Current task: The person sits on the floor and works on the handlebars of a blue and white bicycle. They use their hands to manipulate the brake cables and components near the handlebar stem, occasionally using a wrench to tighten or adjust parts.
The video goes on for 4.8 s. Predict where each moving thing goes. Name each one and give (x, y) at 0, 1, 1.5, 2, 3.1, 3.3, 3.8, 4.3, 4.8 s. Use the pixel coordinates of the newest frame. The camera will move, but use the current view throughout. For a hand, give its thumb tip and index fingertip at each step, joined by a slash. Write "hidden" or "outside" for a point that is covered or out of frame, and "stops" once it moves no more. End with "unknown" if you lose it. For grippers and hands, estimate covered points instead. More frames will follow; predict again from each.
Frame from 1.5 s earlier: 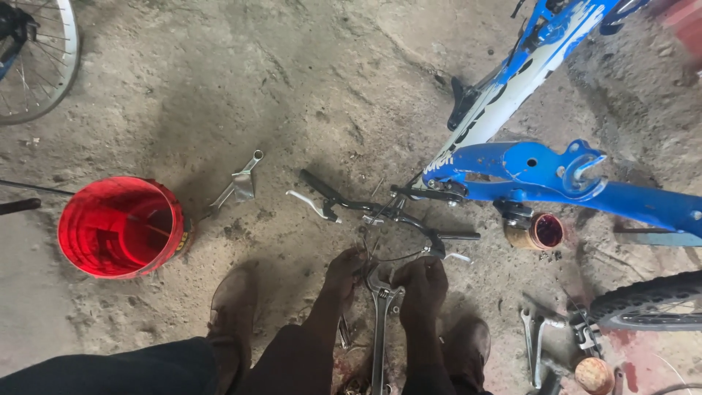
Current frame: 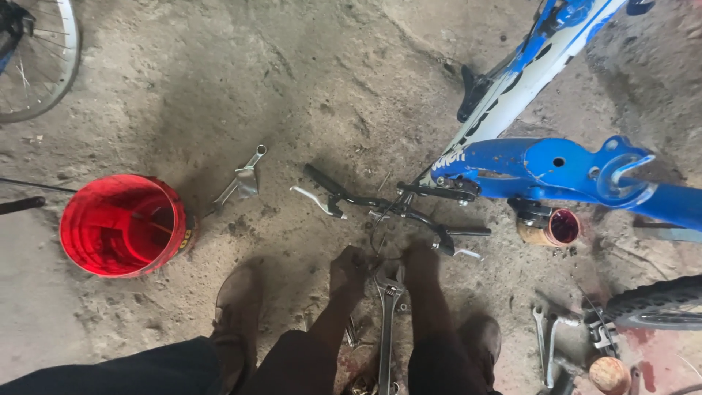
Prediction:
black brake component with cable: hidden (367, 263) (359, 264) (357, 265) (364, 263) (363, 264) (358, 266) (352, 267) (350, 271)
left hand: (368, 259)/(364, 260) (360, 264)/(357, 260) (355, 264)/(358, 257) (350, 262)/(354, 254) (347, 259)/(348, 255) stops
right hand: (411, 245)/(405, 237) (379, 259)/(376, 260) (367, 250)/(365, 251) (361, 252)/(355, 249) (383, 240)/(384, 242) (374, 236)/(379, 239) (361, 246)/(360, 244) (354, 250)/(353, 246) (352, 255)/(353, 261)

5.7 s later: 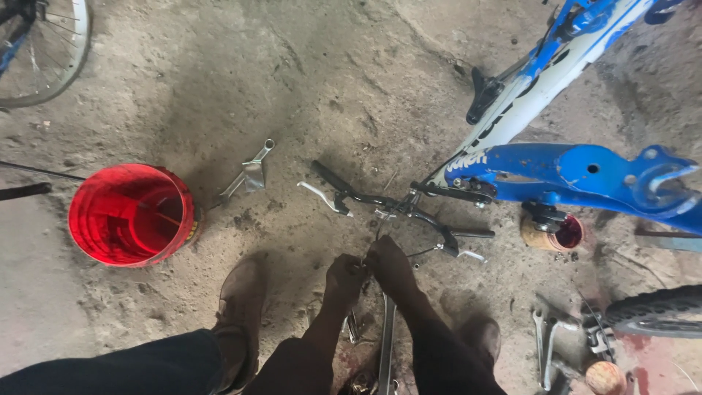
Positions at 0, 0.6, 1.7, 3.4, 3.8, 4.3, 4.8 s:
black brake component with cable: (363, 266) (367, 290) (386, 266) stops
silver Allen wrench: (352, 326) (352, 326) (352, 326) (352, 326) (352, 326) (352, 326) (352, 301)
left hand: (369, 268)/(363, 263) (322, 274)/(324, 274) (353, 269)/(353, 269) (336, 251)/(326, 252) (318, 257)/(319, 249) (339, 292)/(338, 290) (341, 293)/(337, 291)
right hand: (367, 258)/(371, 257) (378, 297)/(380, 289) (383, 287)/(392, 281) (380, 287)/(382, 284) (361, 290)/(364, 288) (376, 294)/(375, 286) (346, 318)/(354, 303)

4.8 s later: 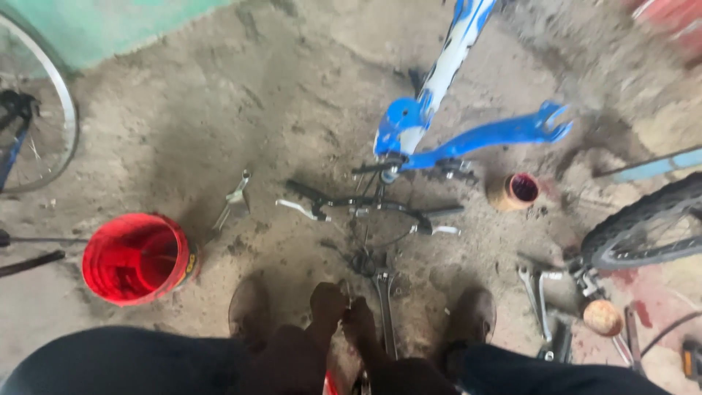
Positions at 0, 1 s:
silver Allen wrench: (348, 298) (484, 242)
left hand: (340, 296)/(336, 296) (450, 187)/(463, 193)
right hand: (346, 315)/(350, 300) (511, 190)/(465, 201)

